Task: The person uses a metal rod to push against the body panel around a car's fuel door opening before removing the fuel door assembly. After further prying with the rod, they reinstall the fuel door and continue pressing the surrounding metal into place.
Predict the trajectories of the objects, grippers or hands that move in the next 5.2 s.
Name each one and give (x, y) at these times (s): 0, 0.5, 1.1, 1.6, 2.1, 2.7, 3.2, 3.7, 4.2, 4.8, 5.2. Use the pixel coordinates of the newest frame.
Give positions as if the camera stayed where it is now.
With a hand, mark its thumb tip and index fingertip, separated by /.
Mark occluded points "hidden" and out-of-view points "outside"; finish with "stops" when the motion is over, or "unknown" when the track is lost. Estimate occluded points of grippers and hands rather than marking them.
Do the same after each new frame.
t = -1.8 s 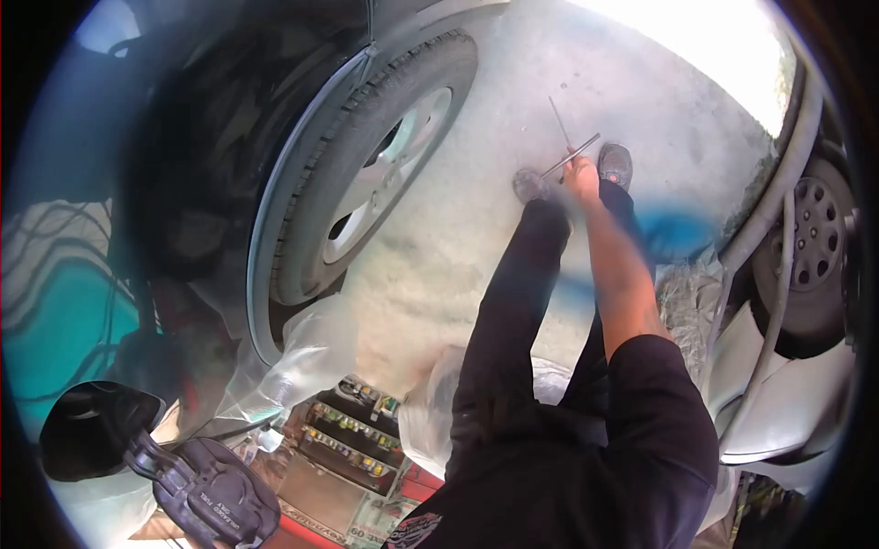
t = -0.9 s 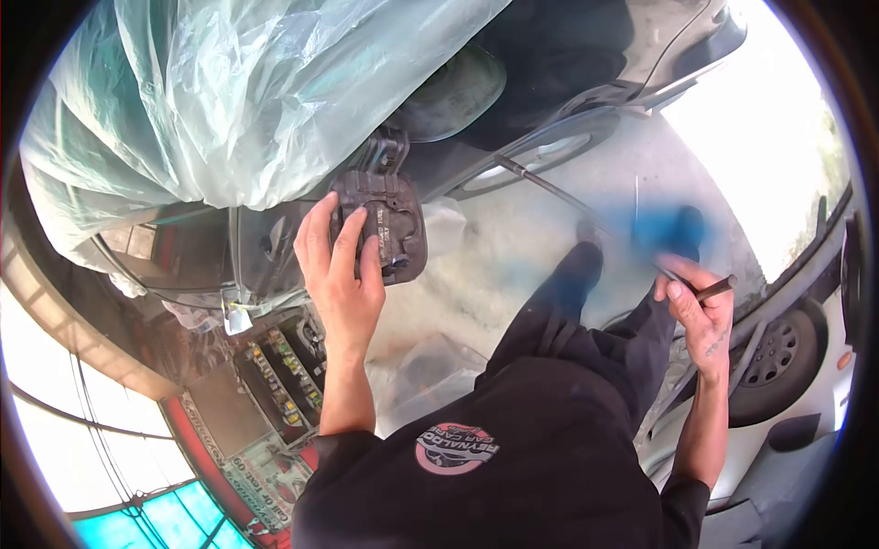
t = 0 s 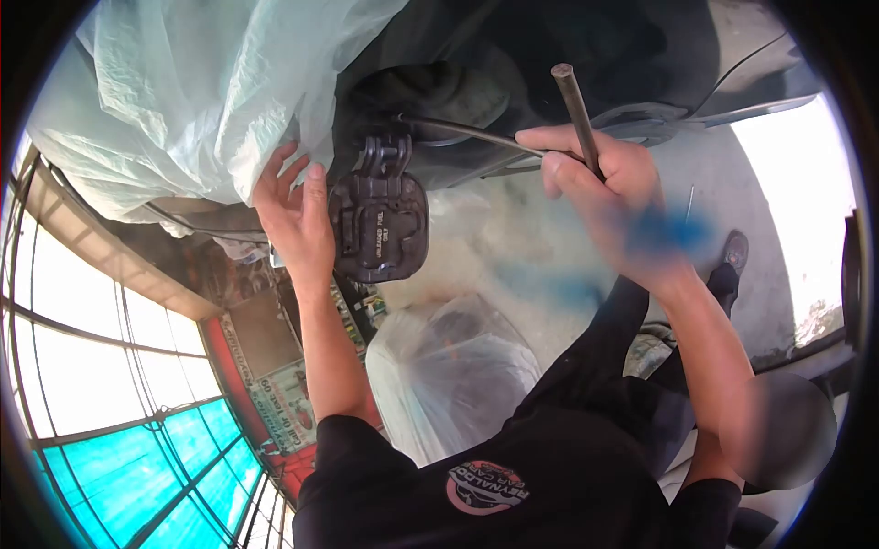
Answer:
metal T-handle socket wrench: (511, 143) (504, 126) (522, 120) (546, 127) (542, 131) (532, 129) (517, 118) (517, 98) (488, 97) (535, 109) (517, 108)
black fuel door: (380, 228) (380, 228) (380, 228) (383, 226) (382, 225) (384, 221) (385, 219) (386, 192) stops
translucent plastic car cover sheet: (199, 103) (198, 91) (202, 73) (161, 110) (160, 118) (164, 110) (165, 96) outside outside (219, 85) (218, 95)
left hand: (315, 166)/(252, 144) (302, 160)/(239, 152) (356, 142)/(338, 150) (311, 150)/(321, 151) (309, 161)/(312, 155) (304, 167)/(310, 160) (292, 165)/(305, 159) (462, 80)/(513, 60) (401, 92)/(509, 155) (327, 158)/(292, 139) (317, 155)/(306, 132)
right hand: (553, 160)/(532, 142) (540, 140)/(518, 127) (581, 167)/(563, 145) (578, 160)/(565, 144) (572, 159)/(558, 150) (563, 155)/(555, 151) (552, 151)/(554, 140) (545, 127)/(549, 117) (555, 149)/(562, 142) (552, 127)/(548, 115) (546, 118)/(554, 130)

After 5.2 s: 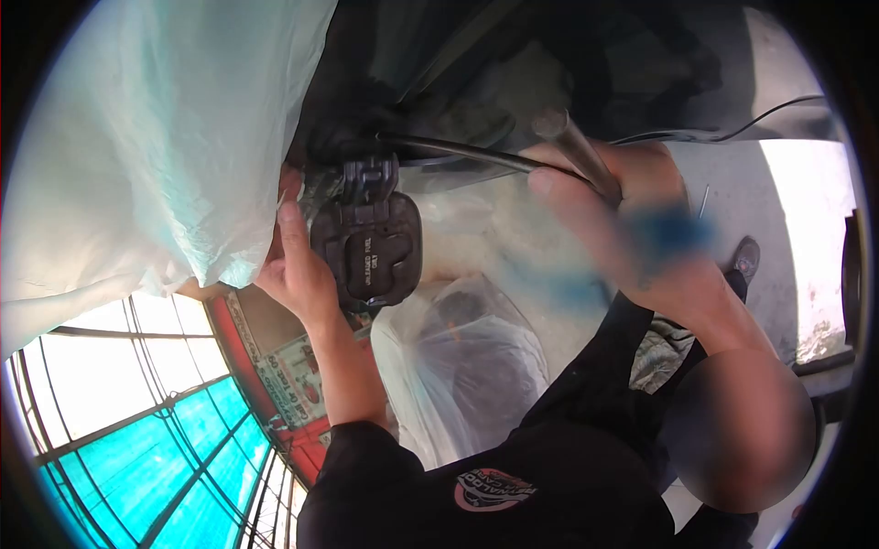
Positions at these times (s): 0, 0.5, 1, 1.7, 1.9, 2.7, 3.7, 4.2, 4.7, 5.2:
metal T-handle socket wrench: (519, 163) (507, 155) (481, 128) (458, 176) (480, 215) (536, 175) (540, 189) (535, 202) (538, 216) (540, 199)
black fuel door: (368, 250) (368, 250) (368, 250) (368, 250) (368, 250) (385, 257) (380, 253) stops
translucent plastic car cover sheet: (165, 151) (165, 154) (142, 115) stops
left hand: (283, 208)/(268, 179) (282, 206)/(270, 176) (177, 241)/(327, 43) (311, 338)/(330, 164) (346, 214)/(320, 195) (368, 209)/(369, 197) (365, 207)/(368, 195) (365, 209)/(367, 203) (367, 211)/(366, 204) (365, 207)/(363, 195)
right hand: (556, 185)/(565, 195) (532, 179)/(534, 164) (495, 161)/(538, 148) (566, 180)/(591, 163) (567, 182)/(589, 165) (577, 197)/(571, 178) (576, 232)/(584, 214) (572, 248)/(559, 202) (567, 251)/(563, 212) (579, 244)/(567, 197)

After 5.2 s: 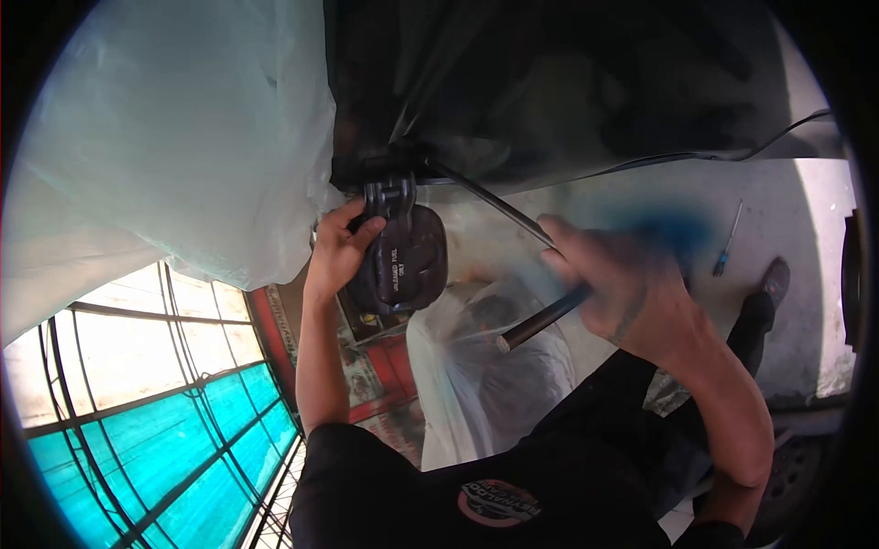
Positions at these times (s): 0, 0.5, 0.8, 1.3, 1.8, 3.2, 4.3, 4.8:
metal T-handle socket wrench: (529, 225) (524, 217) (531, 232) (535, 217) (538, 218) (533, 211) (505, 206) (466, 194)
black fuel door: (396, 261) (398, 255) (395, 263) (400, 251) (406, 249) (415, 250) (398, 257) (385, 266)
right hand: (567, 268)/(553, 224) (557, 259)/(547, 221) (567, 276)/(561, 243) (584, 264)/(564, 219) (582, 259)/(570, 220) (582, 252)/(561, 213) (559, 237)/(553, 219) (532, 230)/(532, 220)

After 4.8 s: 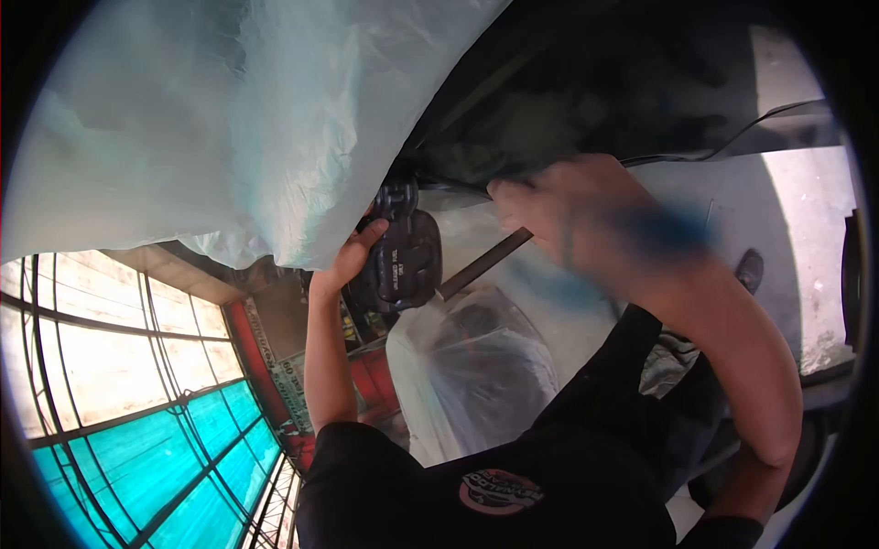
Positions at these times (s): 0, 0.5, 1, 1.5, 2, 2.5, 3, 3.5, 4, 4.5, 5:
metal T-handle socket wrench: (481, 191) (497, 203) (529, 211) (485, 209) (472, 206) (448, 193) (462, 223) (477, 199) (538, 353) (522, 410) (515, 442)
black fuel door: (398, 259) (399, 259) (396, 259) (395, 259) (396, 259) (397, 260) (400, 258) (398, 263) (403, 254) (424, 263) (441, 187)
left hand: (376, 222)/(374, 212) (378, 222)/(377, 214) (383, 225)/(376, 206) (387, 224)/(387, 210) (384, 221)/(382, 213) (380, 220)/(376, 215) (378, 219)/(377, 210) (379, 224)/(377, 216) (380, 223)/(375, 201) (374, 332)/(377, 285) (372, 239)/(339, 218)
right hand: (535, 218)/(535, 211) (517, 213)/(528, 249) (555, 214)/(567, 247) (513, 244)/(520, 233) (515, 235)/(517, 230) (493, 206)/(498, 208) (446, 265)/(499, 280) (449, 225)/(501, 254) (585, 437)/(572, 385) (531, 464)/(532, 441) (504, 470)/(521, 441)

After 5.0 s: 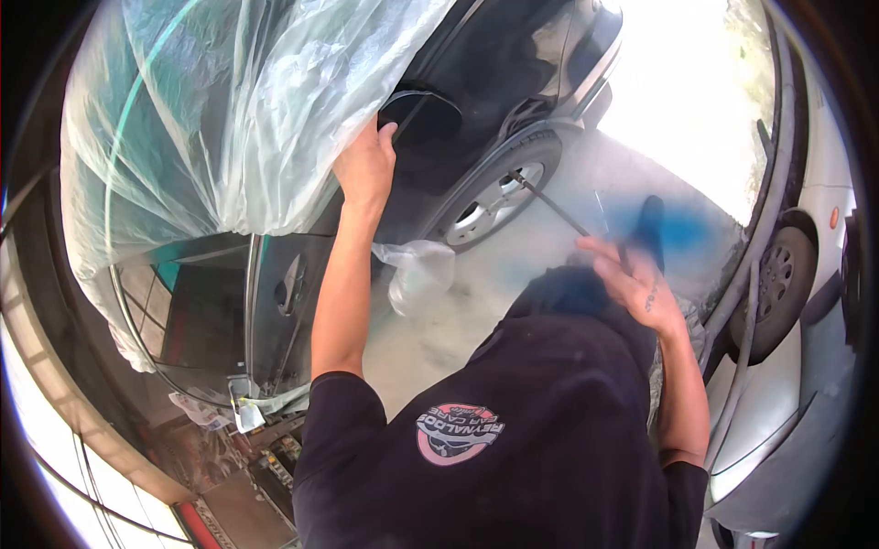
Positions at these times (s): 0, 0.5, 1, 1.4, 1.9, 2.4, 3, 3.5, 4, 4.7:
metal T-handle socket wrench: (574, 225) (603, 252) (640, 223) (615, 260) (562, 309) (518, 303) (489, 316) (467, 315) (462, 316) (473, 314)
translucent plastic car cover sheet: (233, 117) (225, 114) (234, 82) (213, 112) (199, 150) (184, 168) (229, 172) (289, 139) (271, 151) (249, 158)
left hand: (394, 124)/(376, 105) (391, 112)/(396, 86) (397, 104)/(413, 78) (410, 106)/(424, 88) (417, 102)/(425, 88) (416, 98)/(419, 84) (415, 90)/(422, 87) (417, 85)/(421, 82) (425, 86)/(430, 83) (413, 88)/(420, 85)
right hand: (595, 261)/(581, 247) (612, 253)/(623, 249) (663, 238)/(650, 242) (636, 285)/(621, 281) (576, 336)/(565, 326) (537, 347)/(533, 334) (505, 351)/(508, 338) (477, 350)/(488, 337) (474, 349)/(484, 336) (485, 345)/(494, 332)

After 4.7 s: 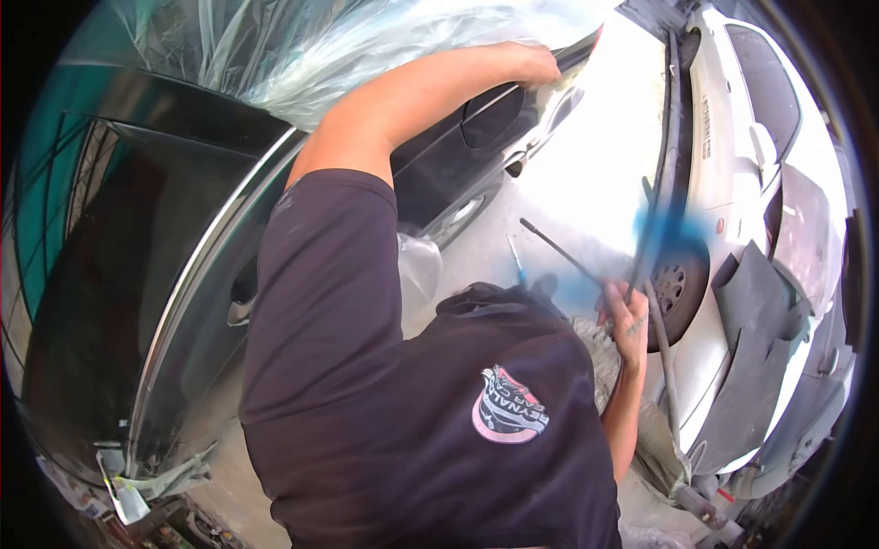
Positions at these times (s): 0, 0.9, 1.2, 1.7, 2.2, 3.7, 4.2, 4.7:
metal T-handle socket wrench: (580, 268) (563, 194) (539, 163) (553, 112) (555, 110) (594, 187) (566, 190) (561, 195)
black fuel door: (493, 115) (493, 115) (493, 115) (493, 115) (493, 115) (505, 173) (484, 182) (477, 177)
translucent plastic car cover sheet: (316, 48) outside outside outside (478, 25) (568, 15) stops
left hand: (524, 77)/(528, 78) (523, 76)/(530, 77) (522, 78)/(534, 72) (459, 48)/(473, 31) (472, 58)/(474, 43) (562, 131)/(538, 122) (546, 156)/(518, 132) (555, 170)/(516, 139)
right hand: (610, 283)/(598, 281) (579, 151)/(568, 129) (555, 127)/(537, 91) (557, 129)/(532, 95) (545, 125)/(520, 94) (594, 177)/(596, 187) (560, 179)/(553, 197) (557, 194)/(565, 210)

